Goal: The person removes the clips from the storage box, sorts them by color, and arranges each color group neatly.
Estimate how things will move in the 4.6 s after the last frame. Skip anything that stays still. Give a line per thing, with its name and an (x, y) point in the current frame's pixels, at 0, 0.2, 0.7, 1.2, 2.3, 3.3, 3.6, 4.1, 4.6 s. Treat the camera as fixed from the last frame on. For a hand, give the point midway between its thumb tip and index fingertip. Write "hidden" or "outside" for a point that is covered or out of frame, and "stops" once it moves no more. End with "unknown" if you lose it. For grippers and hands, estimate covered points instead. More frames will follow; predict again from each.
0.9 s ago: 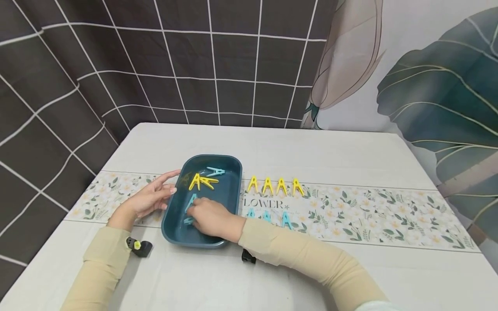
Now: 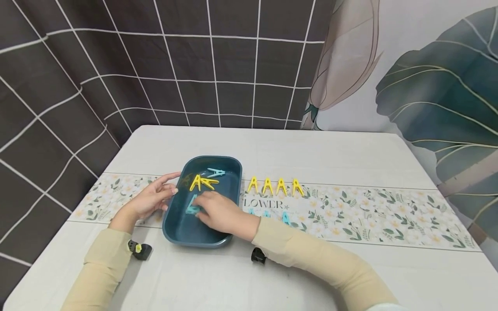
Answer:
light blue clothespin: (192, 211) (195, 209) (207, 205) (221, 199) (270, 201) (305, 209) (307, 216) (305, 220) (304, 221)
right hand: (196, 212) (198, 210) (207, 205) (222, 195) (273, 196) (308, 206) (309, 215) (307, 220) (308, 220)

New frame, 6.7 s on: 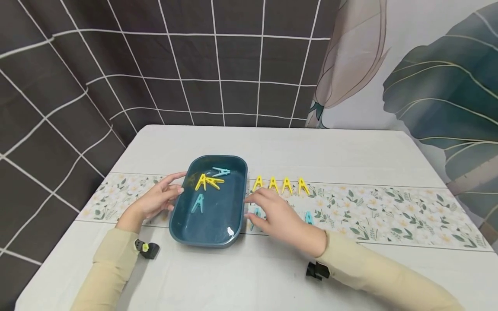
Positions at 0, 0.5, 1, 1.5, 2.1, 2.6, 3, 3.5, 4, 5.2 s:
light blue clothespin: (198, 203) (198, 203) (198, 203) (198, 203) (200, 206) (201, 209) (202, 212) (202, 213) (202, 213) (216, 204)
right hand: (247, 209) (228, 209) (213, 210) (205, 209) (198, 207) (199, 209) (204, 209) (207, 209) (206, 214) (216, 206)

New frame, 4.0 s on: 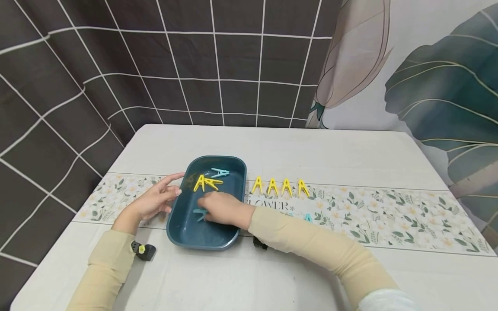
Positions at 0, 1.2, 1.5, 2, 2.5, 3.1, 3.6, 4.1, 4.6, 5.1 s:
light blue clothespin: (201, 214) (215, 206) (224, 206) (244, 203) (268, 199) (297, 207) (316, 212) (329, 219) (328, 226) (328, 229)
right hand: (205, 216) (214, 209) (223, 206) (245, 201) (272, 197) (302, 200) (320, 204) (331, 212) (331, 222) (331, 225)

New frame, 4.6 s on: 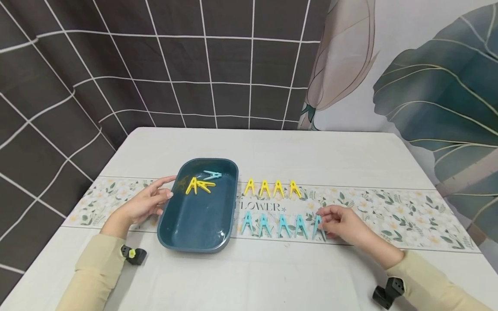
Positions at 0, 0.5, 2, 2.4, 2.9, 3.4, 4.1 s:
right hand: (321, 222) (322, 225) (271, 192) (242, 184) (218, 180) (203, 182) (205, 183)

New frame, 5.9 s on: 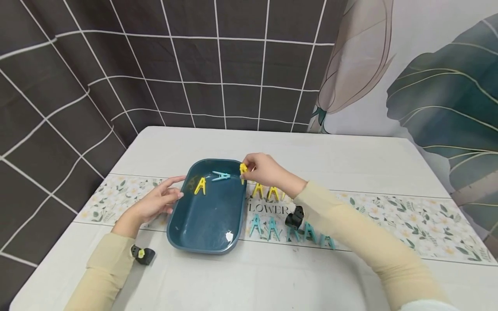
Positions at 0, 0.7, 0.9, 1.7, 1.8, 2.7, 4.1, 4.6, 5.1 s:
yellow clothespin: (244, 171) (282, 169) (294, 171) (321, 189) (322, 191) (321, 196) stops
right hand: (244, 174) (284, 167) (296, 169) (325, 183) (326, 185) (325, 182) (233, 150) (210, 170) (205, 176)

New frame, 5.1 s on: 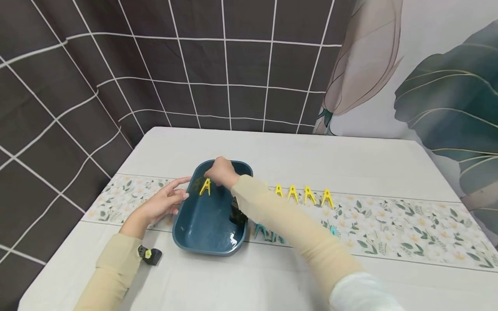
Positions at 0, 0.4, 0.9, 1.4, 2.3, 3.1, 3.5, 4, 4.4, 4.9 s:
yellow clothespin: (205, 187) (205, 190) (202, 192) hidden hidden (202, 185) (214, 184) (244, 176) (267, 172) (303, 164)
right hand: (210, 177) (204, 184) (202, 186) (195, 187) (199, 187) (203, 186) (212, 182) (244, 173) (269, 168) (306, 160)

